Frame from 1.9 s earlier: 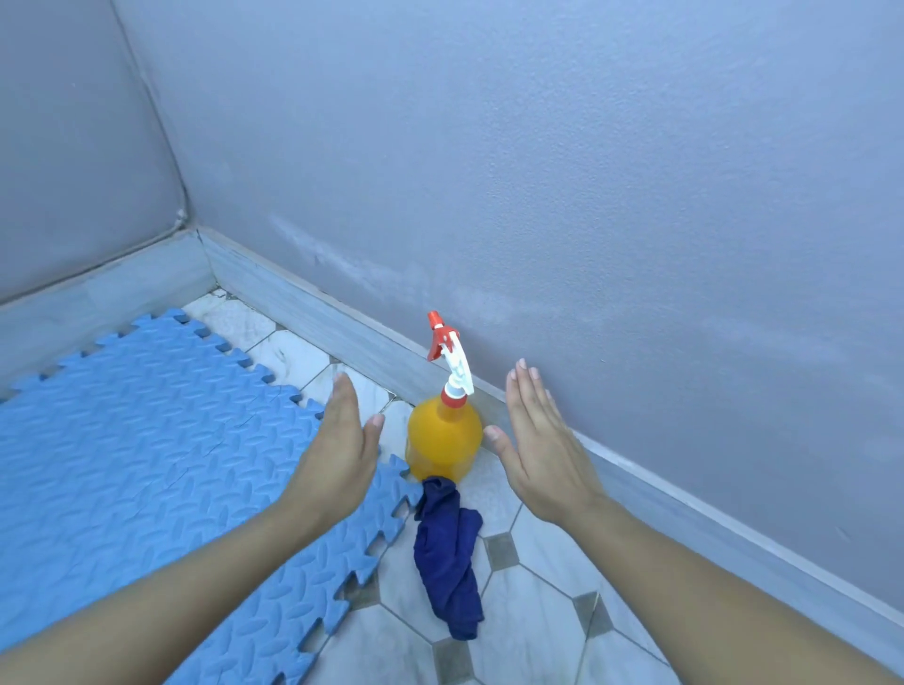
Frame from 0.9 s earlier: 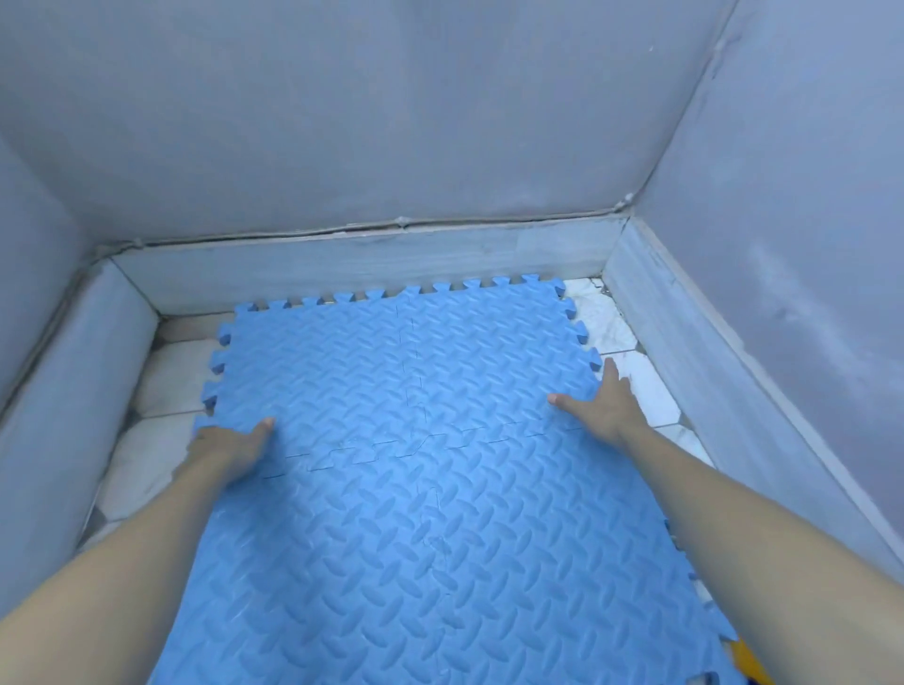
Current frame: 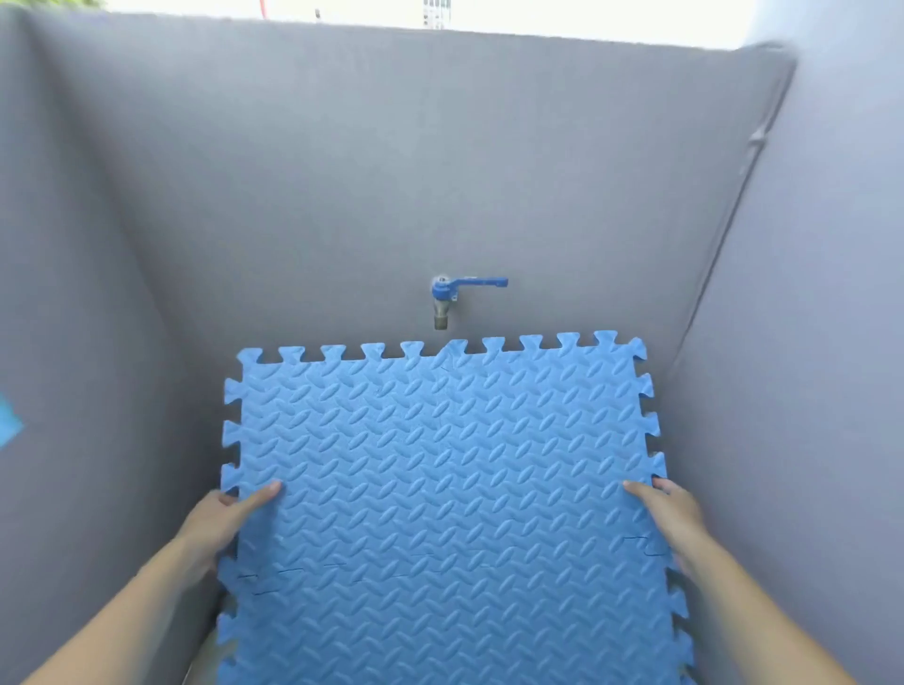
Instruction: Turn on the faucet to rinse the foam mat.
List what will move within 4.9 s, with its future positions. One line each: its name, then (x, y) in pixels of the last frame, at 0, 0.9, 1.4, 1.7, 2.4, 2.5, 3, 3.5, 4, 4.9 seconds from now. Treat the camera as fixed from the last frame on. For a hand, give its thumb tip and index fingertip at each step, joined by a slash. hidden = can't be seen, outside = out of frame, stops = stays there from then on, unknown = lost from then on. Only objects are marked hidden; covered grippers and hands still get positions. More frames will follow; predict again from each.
blue foam mat: (449, 554) (405, 552) (430, 553) (438, 544) (437, 552) (434, 553) (425, 536) (418, 540) (429, 557) (405, 565)
blue faucet handle: (475, 282) (470, 283) (455, 286) (449, 289) (464, 300) stops
left hand: (285, 483)/(244, 516) (264, 483)/(225, 471) (299, 480)/(269, 460) (321, 471)/(291, 451) (322, 466)/(295, 448) (318, 466)/(294, 448) (316, 444)/(284, 423) (315, 444)/(282, 421) (306, 449)/(275, 431) (288, 468)/(256, 452)
right hand: (621, 488)/(626, 496) (470, 315)/(477, 279) (461, 323)/(471, 282) (456, 324)/(466, 275) (437, 418)/(480, 401) (347, 436)/(363, 391) (373, 511)/(372, 458) (463, 625)/(478, 560) (356, 674)/(338, 616) (439, 612)/(440, 560)

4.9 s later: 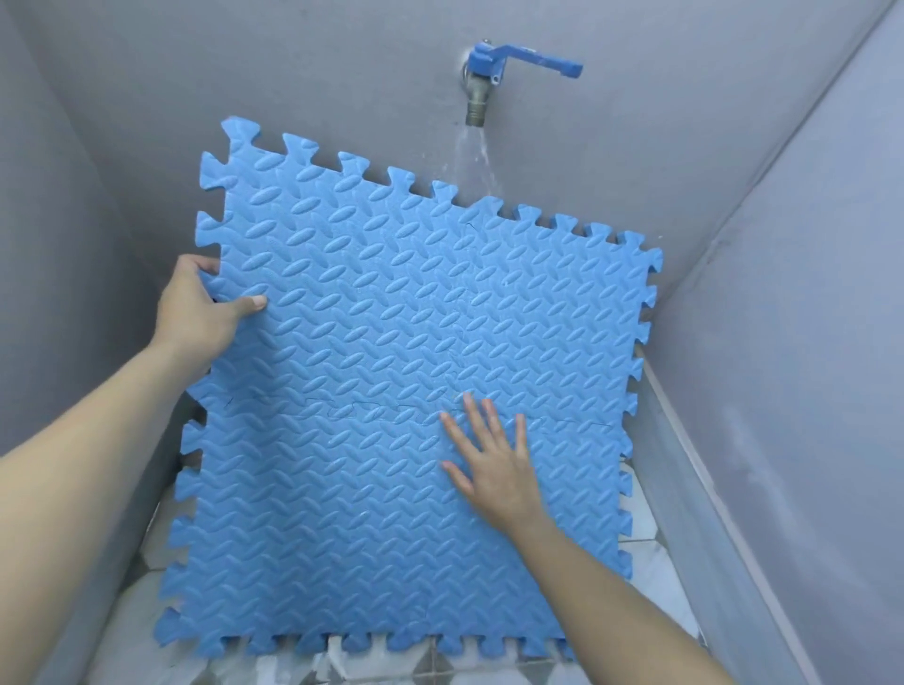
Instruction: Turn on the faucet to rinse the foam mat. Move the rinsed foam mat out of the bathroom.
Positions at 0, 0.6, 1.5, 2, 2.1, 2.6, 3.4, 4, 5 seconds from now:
blue foam mat: (417, 414) (436, 417) (437, 416) (433, 407) (433, 407) (443, 412) (498, 418) (493, 372) hidden
blue faucet handle: (530, 58) (530, 58) (535, 48) (544, 28) stops
left hand: (266, 293)/(220, 270) (275, 297)/(229, 270) (272, 294)/(223, 270) (277, 296)/(209, 297) (278, 324)/(235, 329) (264, 339)/(206, 343) outside/(543, 264) (404, 360)/(639, 208) unknown
right hand: (444, 464)/(447, 415) (562, 352)/(622, 328) (534, 188)/(566, 68) (570, 468)/(630, 468) (573, 465)/(635, 466) (608, 471)/(670, 468) (806, 376)/(867, 420) outside unknown

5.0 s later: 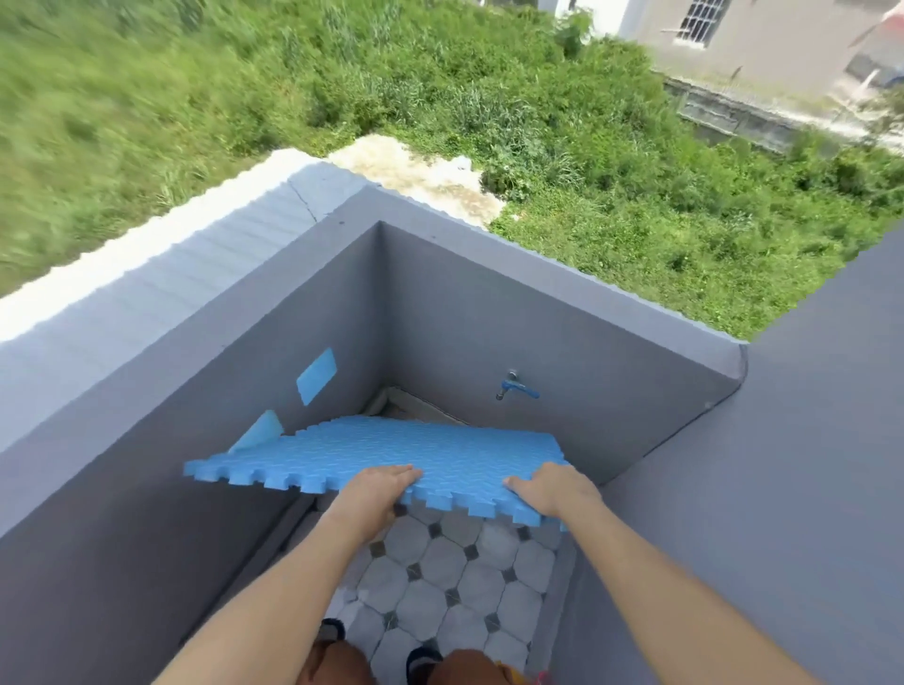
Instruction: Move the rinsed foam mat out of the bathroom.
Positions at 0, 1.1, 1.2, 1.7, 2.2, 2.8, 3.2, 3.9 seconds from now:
blue foam mat: (403, 455) outside outside hidden outside outside outside outside
left hand: (382, 489)/(425, 456) outside outside unknown
right hand: (507, 478)/(536, 492) outside outside outside outside outside outside outside

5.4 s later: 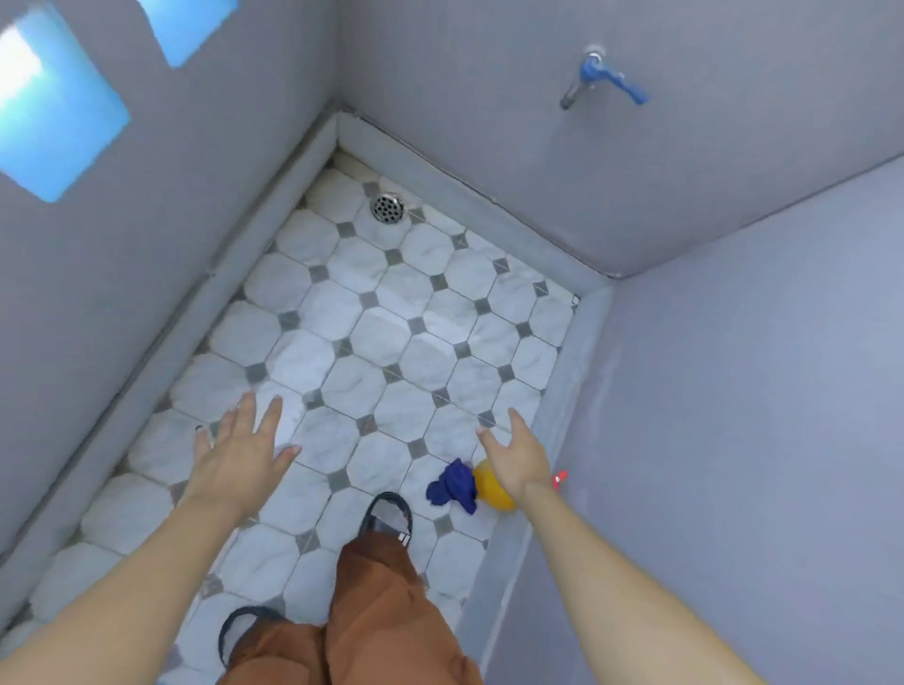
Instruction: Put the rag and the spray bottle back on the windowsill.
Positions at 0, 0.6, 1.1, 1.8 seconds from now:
yellow spray bottle: (499, 484) (499, 484) (505, 487) (549, 462)
dark blue rag: (453, 486) (453, 486) (453, 486) (475, 454)
left hand: (296, 439)/(274, 394) (454, 428)/(456, 386) (460, 478)/(450, 459) (498, 437)/(483, 439)
right hand: (481, 424)/(513, 406) (549, 505)/(596, 500) (517, 492)/(529, 490) (582, 461)/(582, 456)

